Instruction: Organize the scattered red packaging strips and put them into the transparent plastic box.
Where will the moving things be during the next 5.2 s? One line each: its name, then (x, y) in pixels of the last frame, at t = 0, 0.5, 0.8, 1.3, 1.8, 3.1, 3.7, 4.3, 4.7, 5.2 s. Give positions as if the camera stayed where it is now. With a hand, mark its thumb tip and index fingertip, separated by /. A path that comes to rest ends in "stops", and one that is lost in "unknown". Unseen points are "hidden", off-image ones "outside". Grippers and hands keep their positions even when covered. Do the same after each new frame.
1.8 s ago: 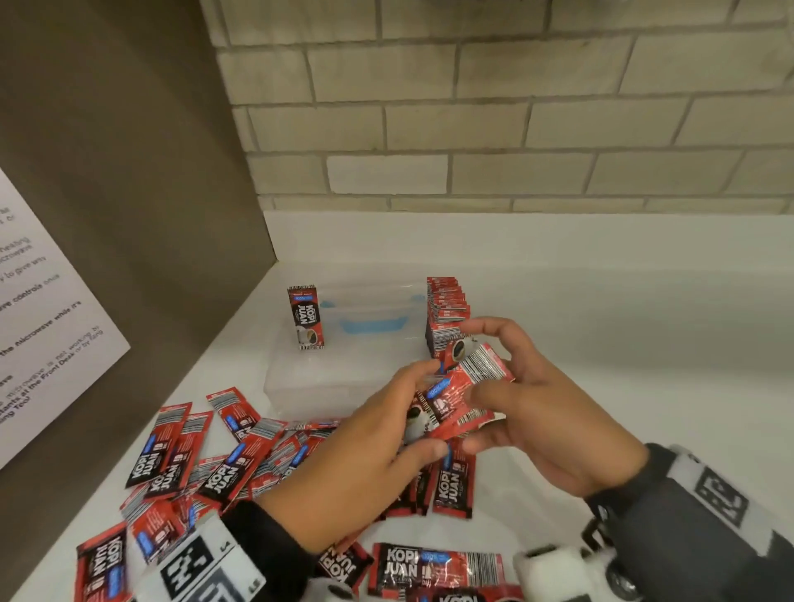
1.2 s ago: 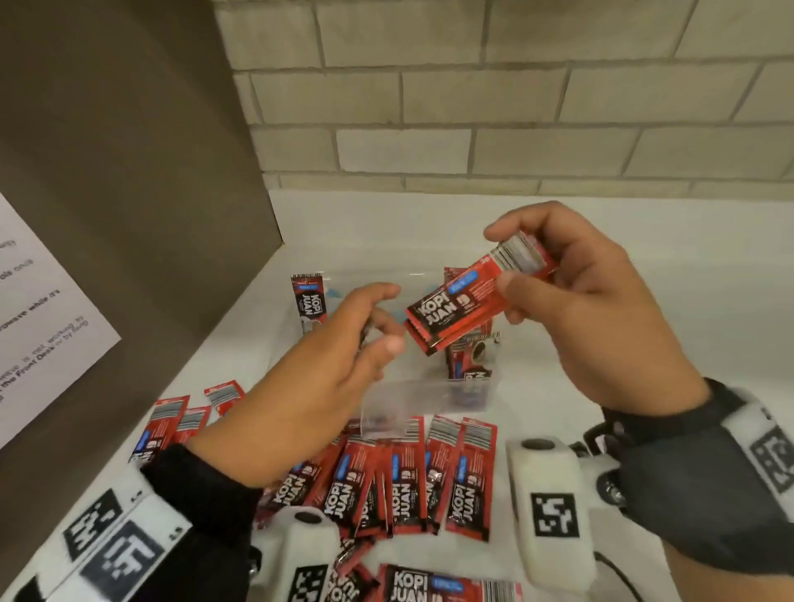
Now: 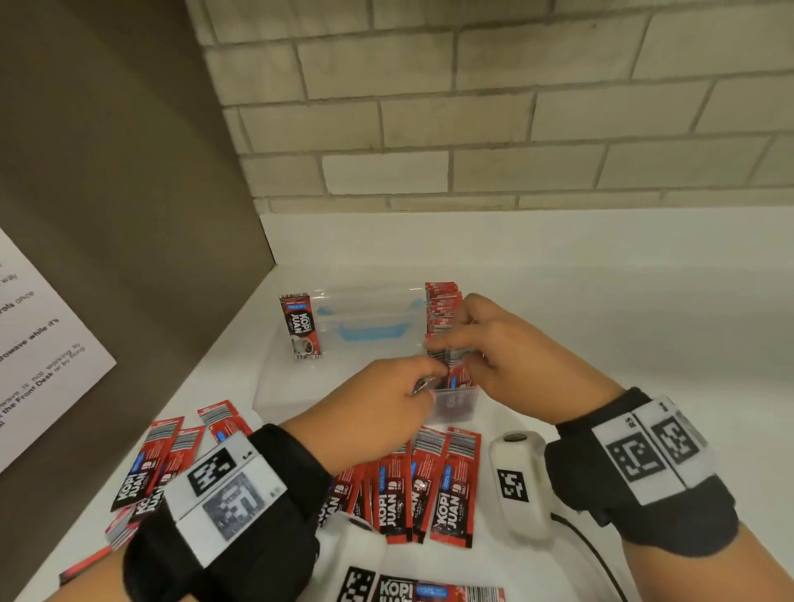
bunch of red coffee sachets: hidden hidden (388, 440) (354, 413) (355, 375) (261, 427) (293, 532) (215, 457) (220, 451) (257, 447)
red Kopi Juan sachet: (437, 592) hidden hidden hidden hidden outside (318, 479) hidden hidden hidden
few red coffee sachets: (455, 487) (455, 487) (455, 487) (455, 487) (455, 487) (455, 487) (455, 487) (455, 487) (434, 470) (441, 497)
left hand: (432, 384)/(460, 361) (410, 369)/(420, 328) (441, 392)/(470, 350) (400, 337)/(411, 316) (356, 354)/(388, 286) (269, 418)/(284, 413) (322, 439)/(361, 467) (205, 506)/(263, 398) (215, 488)/(244, 421) (270, 436)/(288, 415)
right hand: (460, 351)/(416, 338) (455, 354)/(450, 276) (424, 366)/(441, 275) (439, 322)/(438, 264) (365, 377)/(359, 356) outside (336, 461)/(324, 397) (458, 492)/(474, 490) (385, 500)/(444, 441) (428, 525)/(441, 465)

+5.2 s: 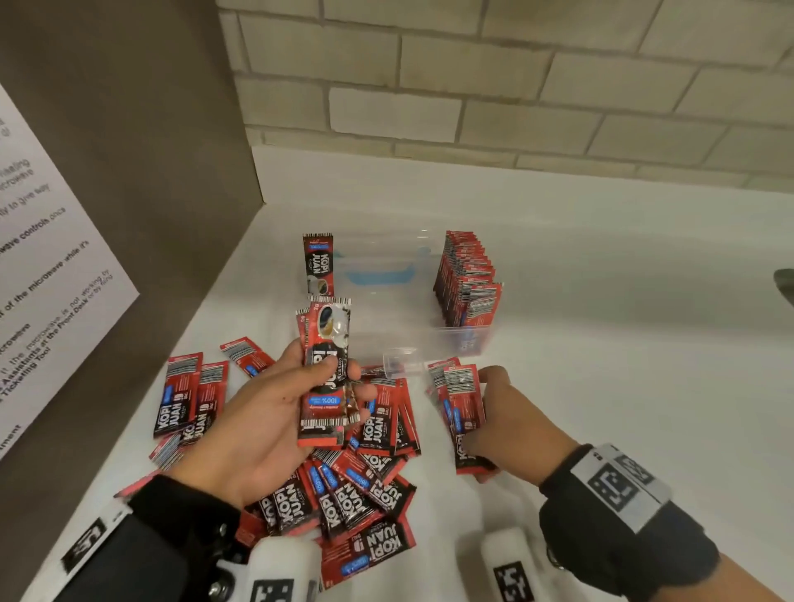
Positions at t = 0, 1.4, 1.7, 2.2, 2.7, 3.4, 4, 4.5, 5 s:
bunch of red coffee sachets: (326, 371) (395, 308) (389, 303) (405, 284) (398, 282) (415, 147) (428, 248) (433, 252) (429, 258)
left hand: (339, 361)/(352, 344) (421, 299)/(428, 286) (430, 293)/(369, 186) (415, 240)/(418, 188) (431, 279)/(377, 179) (446, 192)/(412, 80) (424, 265)/(397, 232) (445, 280)/(426, 292) (427, 286)/(419, 299)
right hand: (458, 436)/(466, 390) (393, 363)/(387, 309) (386, 377)/(374, 298) (389, 331)/(406, 278) (407, 303)/(367, 288) (407, 163)/(404, 134) (437, 215)/(427, 207) (436, 224)/(430, 218) (440, 251)/(429, 226)

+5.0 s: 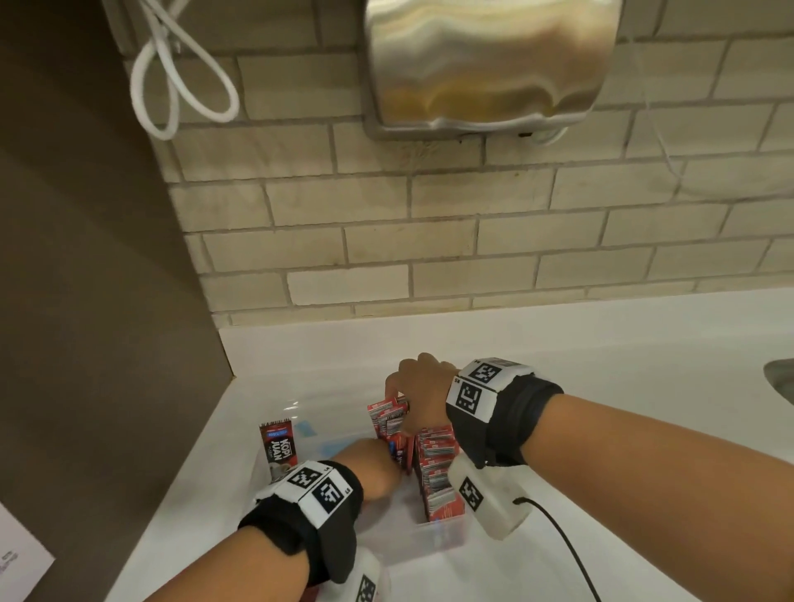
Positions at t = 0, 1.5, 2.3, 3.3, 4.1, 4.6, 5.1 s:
bunch of red coffee sachets: (393, 432) (397, 440) (390, 464) stops
left hand: (397, 463)/(392, 476) (393, 457)/(394, 458) (362, 533)/(373, 506) outside outside outside outside
right hand: (402, 427)/(389, 396) (461, 492)/(440, 485) (450, 530)/(434, 515) outside outside outside outside

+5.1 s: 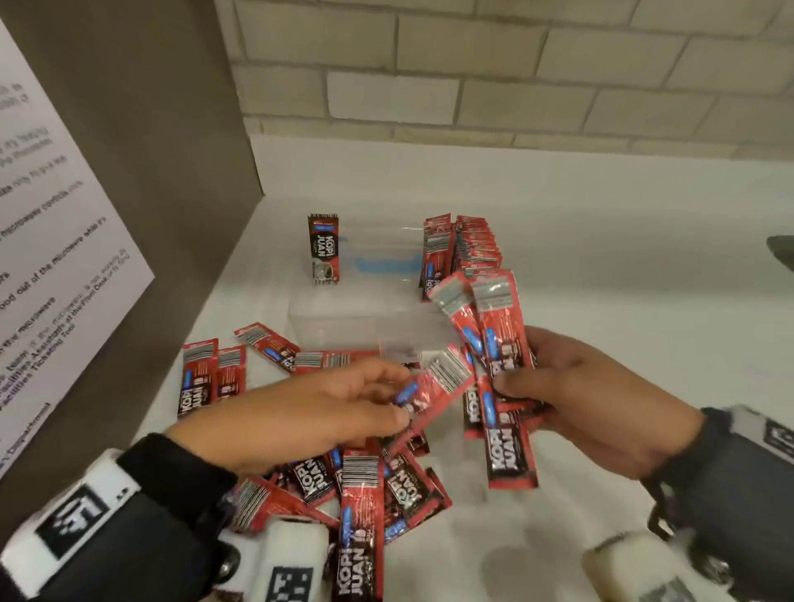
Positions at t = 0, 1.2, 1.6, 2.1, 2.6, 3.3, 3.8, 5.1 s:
stack of red coffee sachets: (499, 376) (416, 282) (352, 284) (369, 245) (333, 220) (378, 219) (409, 166) (441, 264)
left hand: (421, 422)/(433, 383) (426, 253)/(410, 227) (355, 226)/(367, 185) (401, 252)/(387, 197) (365, 197)/(309, 124) (401, 205)/(314, 120) (429, 210)/(380, 90) (445, 290)/(428, 267)
right hand: (491, 385)/(468, 359) (387, 341)/(377, 276) (345, 347)/(323, 298) (363, 293)/(353, 240) (365, 279)/(347, 218) (376, 294)/(377, 226) (387, 194)/(385, 148) (452, 237)/(428, 211)

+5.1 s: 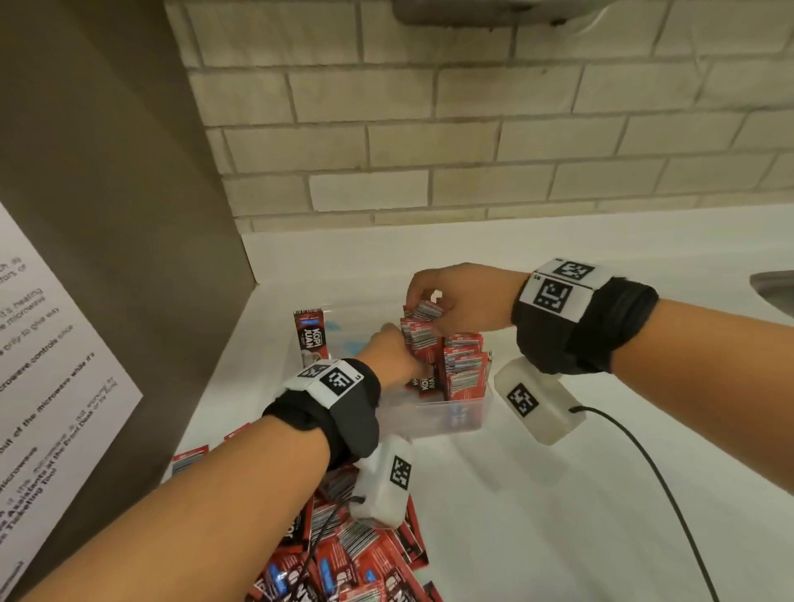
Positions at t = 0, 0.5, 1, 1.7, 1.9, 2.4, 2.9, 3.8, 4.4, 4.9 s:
large bunch of red coffee sachets: hidden hidden hidden hidden hidden (347, 578) (357, 567) (332, 534) (331, 542) (320, 508)
left hand: (433, 372)/(415, 348) (427, 385)/(428, 369) (426, 386)/(431, 374) (363, 343)/(377, 303) (283, 401)/(306, 357) outside outside/(240, 584) (299, 576)/(297, 523) (323, 593)/(334, 512) (285, 496)/(302, 506)
right hand: (431, 325)/(406, 301) (432, 299)/(413, 305) (467, 287)/(447, 292) (483, 285)/(470, 264) (436, 407)/(420, 391) outside (403, 594)/(362, 553) (345, 556)/(319, 533) (333, 579)/(300, 555) (335, 556)/(314, 502)

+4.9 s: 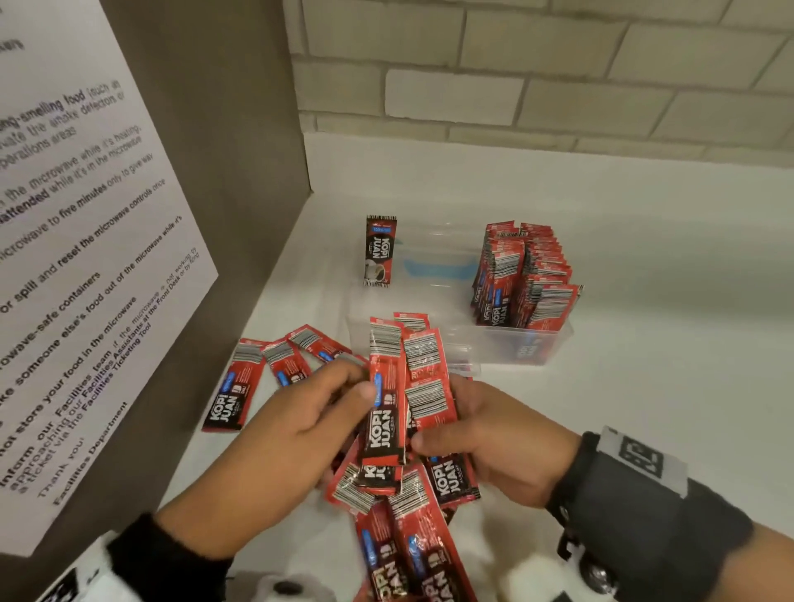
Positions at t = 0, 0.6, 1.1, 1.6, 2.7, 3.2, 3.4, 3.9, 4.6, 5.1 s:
large bunch of red coffee sachets: (407, 403) (409, 377) (442, 367) (466, 291) (469, 311) (419, 336) (419, 346) (424, 339) (445, 298) (439, 294)
few red coffee sachets: hidden hidden (358, 425) (410, 412) (352, 308) (383, 346) hidden hidden hidden hidden
left hand: (374, 387)/(385, 400) (392, 361)/(392, 372) (354, 345)/(374, 334) (432, 411)/(431, 355) (344, 272)/(369, 251) (394, 293)/(413, 262) (400, 291)/(408, 251) (399, 290)/(414, 246) (437, 381)/(424, 255) (439, 346)/(441, 266)
right hand: (407, 452)/(383, 402) (423, 400)/(386, 359) (436, 393)/(417, 349) (455, 307)/(442, 276) (450, 327)/(436, 288) (400, 356)/(385, 309) (389, 358)/(376, 312) (397, 332)/(374, 299) (420, 322)/(420, 259) (404, 360)/(413, 265)

